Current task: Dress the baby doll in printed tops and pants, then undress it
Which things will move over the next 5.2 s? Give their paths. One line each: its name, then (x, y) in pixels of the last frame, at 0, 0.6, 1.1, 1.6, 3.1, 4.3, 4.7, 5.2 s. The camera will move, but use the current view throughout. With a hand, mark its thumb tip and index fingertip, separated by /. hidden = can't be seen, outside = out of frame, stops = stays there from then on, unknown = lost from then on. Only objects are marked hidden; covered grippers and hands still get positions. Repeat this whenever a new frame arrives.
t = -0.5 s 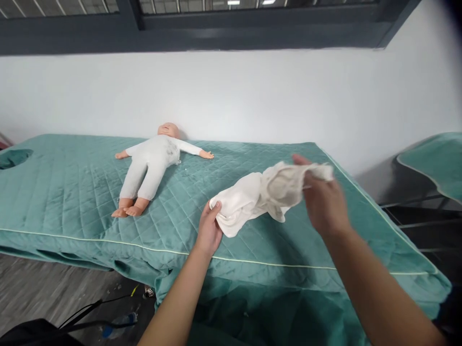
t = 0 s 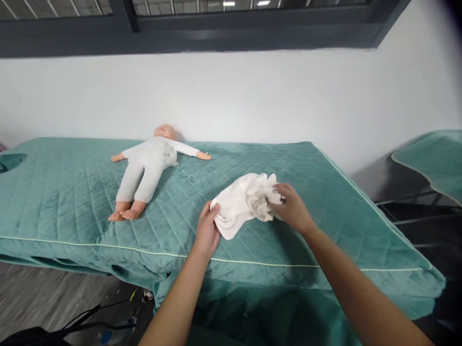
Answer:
white printed baby top: (234, 204) (246, 201) (247, 202) (248, 203) hidden (248, 218) (253, 215) (250, 196)
crumpled white baby pants: (264, 197) (370, 190) (338, 203) (339, 204) (347, 208) stops
right hand: (271, 202)/(270, 197) (374, 195)/(387, 184) (333, 210)/(343, 198) (339, 214)/(355, 202) unknown

